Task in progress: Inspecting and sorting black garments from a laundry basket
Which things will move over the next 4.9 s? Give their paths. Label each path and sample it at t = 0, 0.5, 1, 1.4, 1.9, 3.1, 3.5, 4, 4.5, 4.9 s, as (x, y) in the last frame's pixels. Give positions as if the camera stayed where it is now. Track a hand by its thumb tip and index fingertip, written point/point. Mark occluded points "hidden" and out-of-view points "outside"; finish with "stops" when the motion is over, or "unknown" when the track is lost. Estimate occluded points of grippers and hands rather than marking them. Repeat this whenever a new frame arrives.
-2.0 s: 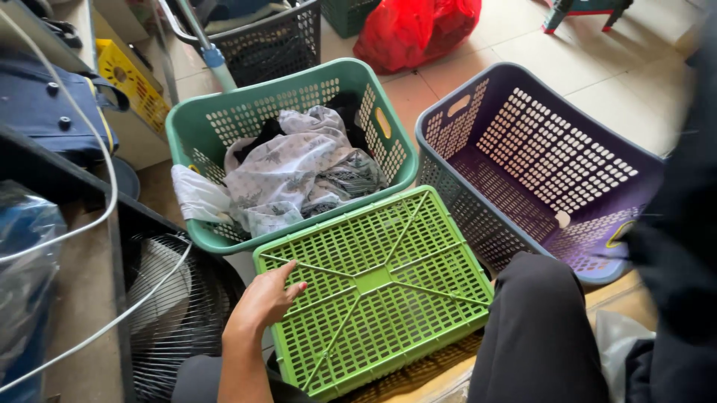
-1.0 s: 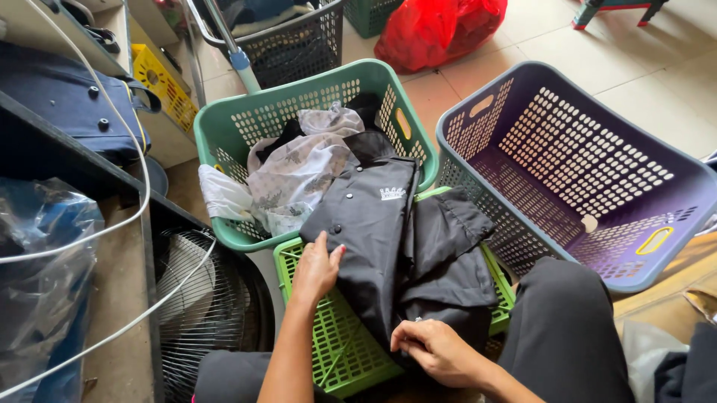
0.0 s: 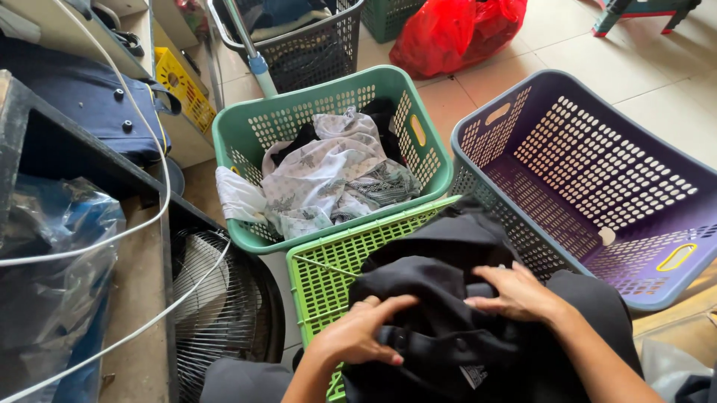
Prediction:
black snap-button jacket: (448, 308) (457, 304) (375, 203) (392, 244) (404, 254) (404, 251) (403, 253) (406, 259) (404, 261) (399, 263)
left hand: (391, 367)/(412, 304) (371, 345)/(358, 331) (319, 169)/(304, 130) (409, 328)/(394, 297) (412, 337)/(411, 322) (412, 334)/(414, 331) (424, 330)/(419, 331) (406, 319)/(412, 330) (414, 321)/(403, 301) (410, 326)/(396, 330)
right hand: (473, 307)/(476, 267) (504, 264)/(498, 256) (503, 253)/(482, 256) (439, 315)/(443, 310) (472, 342)/(475, 326) (426, 335)/(437, 334) (434, 333)/(439, 336) (466, 330)/(451, 319) (447, 382)/(449, 378) (442, 401)/(444, 394)

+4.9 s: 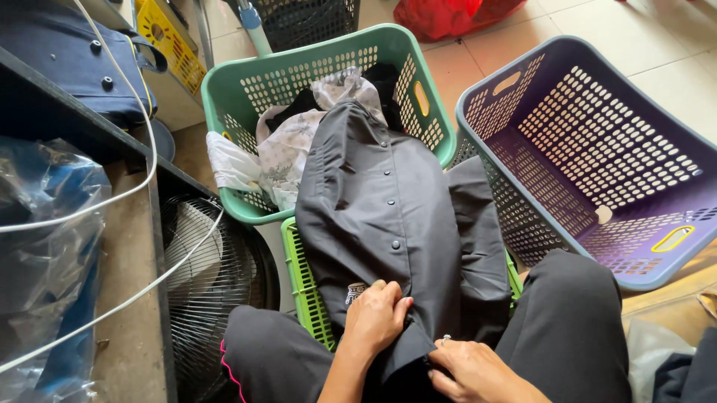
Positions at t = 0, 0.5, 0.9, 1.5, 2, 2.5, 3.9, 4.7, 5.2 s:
black snap-button jacket: (400, 237) (400, 241) (400, 245) (399, 250) (397, 252) (398, 250) (400, 252) (399, 253) (399, 259)
left hand: (408, 300)/(394, 304) (404, 290)/(408, 298) (384, 281)/(384, 289) (415, 305)/(387, 300) (399, 287)/(391, 303) (402, 286)/(411, 292) (400, 284)/(400, 290) (413, 292)/(410, 294) (350, 274)/(350, 276)
right hand: (436, 371)/(439, 365) (408, 296)/(424, 311) (450, 287)/(439, 285) (429, 374)/(444, 377) (419, 294)/(429, 314) (412, 286)/(409, 295) (410, 292)/(432, 310) (422, 289)/(429, 308) (450, 309)/(460, 329)

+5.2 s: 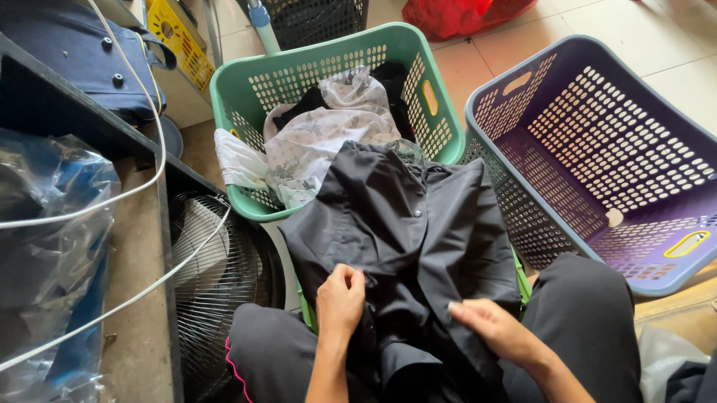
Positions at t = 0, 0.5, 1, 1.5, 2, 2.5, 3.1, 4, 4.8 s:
black snap-button jacket: (406, 260) (406, 261) (410, 262) (413, 266) (409, 254) (412, 256) (420, 272) (412, 223) (448, 227)
left hand: (356, 273)/(356, 275) (416, 285)/(401, 288) (416, 287)/(424, 297) (376, 270)/(377, 282) (425, 278)/(424, 269) (435, 278)/(432, 284) (347, 238)/(354, 236) (432, 324)/(387, 295) (302, 265)/(309, 246)
right hand: (455, 310)/(465, 331) (445, 356)/(463, 363) (424, 291)/(437, 310) (486, 280)/(463, 286) (430, 362)/(452, 373) (449, 282)/(450, 309) (511, 254)/(496, 249) (452, 320)/(458, 265) (619, 240)/(638, 206)

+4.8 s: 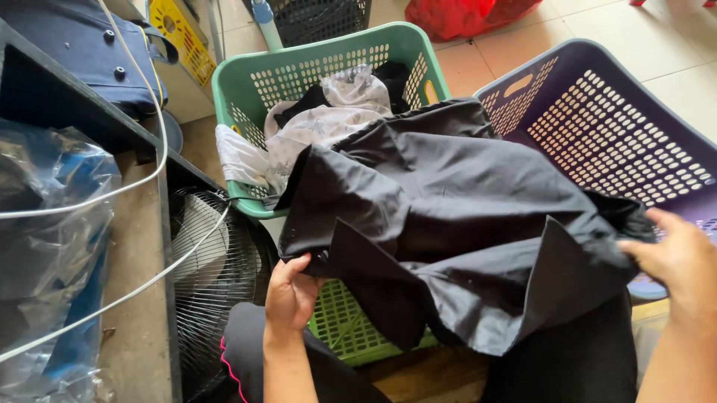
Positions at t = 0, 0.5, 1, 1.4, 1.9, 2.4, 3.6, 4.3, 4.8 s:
black snap-button jacket: (454, 224) (448, 223) (450, 218) (465, 206) (456, 215) (440, 214) (436, 223) (447, 230) (442, 230)
left hand: (306, 257)/(314, 239) (365, 263)/(338, 256) (416, 275)/(408, 260) (408, 232)/(399, 238) (420, 257)/(412, 261) (277, 218)/(284, 221) (381, 259)/(351, 254) (390, 296)/(413, 279) (384, 284)/(397, 274)
right hand: (627, 243)/(648, 209) (448, 275)/(455, 223) (458, 245)/(460, 241) (514, 200)/(516, 197) (520, 219)/(520, 213) (636, 199)/(655, 199) (447, 273)/(443, 273) (445, 283)/(460, 239) (473, 274)/(461, 241)

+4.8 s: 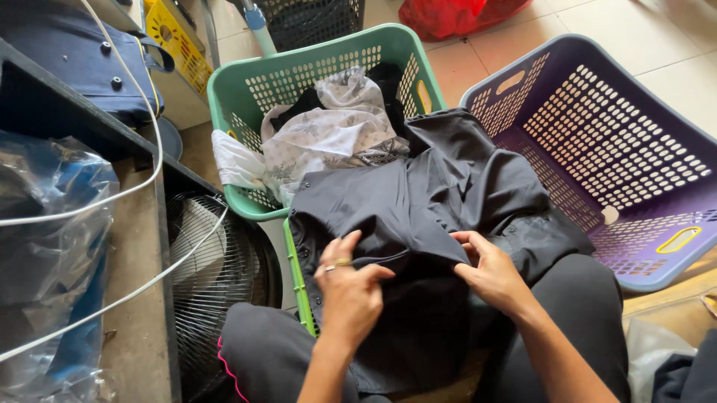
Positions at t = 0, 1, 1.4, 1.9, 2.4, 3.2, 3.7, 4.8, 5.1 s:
black snap-button jacket: (431, 229) (434, 235) (433, 234) (433, 234) (429, 233) (431, 232) (437, 232) (460, 205) (460, 205)
left hand: (376, 284)/(388, 274) (372, 275)/(373, 266) (361, 256)/(361, 251) (385, 273)/(390, 268) (377, 297)/(402, 247) (376, 282)/(368, 249) (363, 277)/(363, 270) (380, 278)/(378, 266) (403, 270)/(395, 261)
right hand: (463, 272)/(451, 240) (466, 245)/(465, 227) (405, 303)/(408, 293) (422, 289)/(440, 256) (468, 251)/(461, 229) (445, 269)/(439, 242) (466, 263)/(458, 250) (458, 266)/(456, 219) (444, 293)/(429, 238)

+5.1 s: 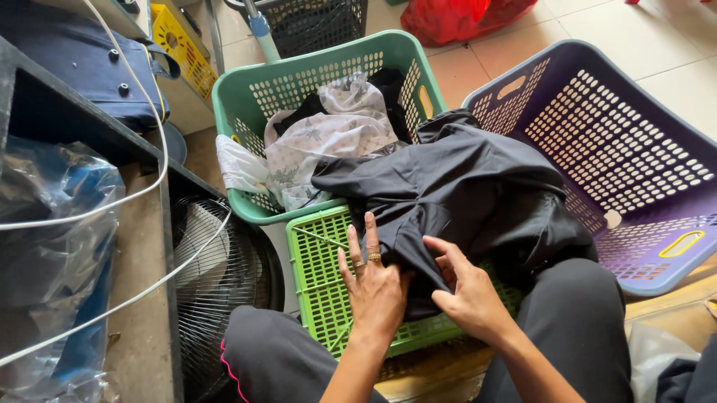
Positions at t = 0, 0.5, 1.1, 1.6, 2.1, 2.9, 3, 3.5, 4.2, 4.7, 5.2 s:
black snap-button jacket: (459, 207) (455, 213) (449, 210) (448, 210) (450, 209) (451, 212) (446, 215) (450, 209) (450, 214) (439, 219) (435, 215)
left hand: (403, 272)/(395, 263) (393, 290)/(399, 279) (360, 277)/(360, 265) (365, 275)/(371, 260) (386, 282)/(376, 267) (344, 282)/(342, 273) (301, 273)/(296, 264) (398, 308)/(397, 298) (365, 296)/(368, 289) (255, 285)/(257, 260) (185, 296)/(175, 276)
right hand: (443, 295)/(429, 241) (453, 276)/(456, 228) (454, 244)/(470, 216) (457, 285)/(442, 247) (422, 297)/(408, 260) (471, 263)/(458, 244) (489, 249)/(482, 235) (403, 275)/(405, 253) (407, 280)/(398, 250) (428, 291)/(430, 281) (477, 230)/(473, 218)

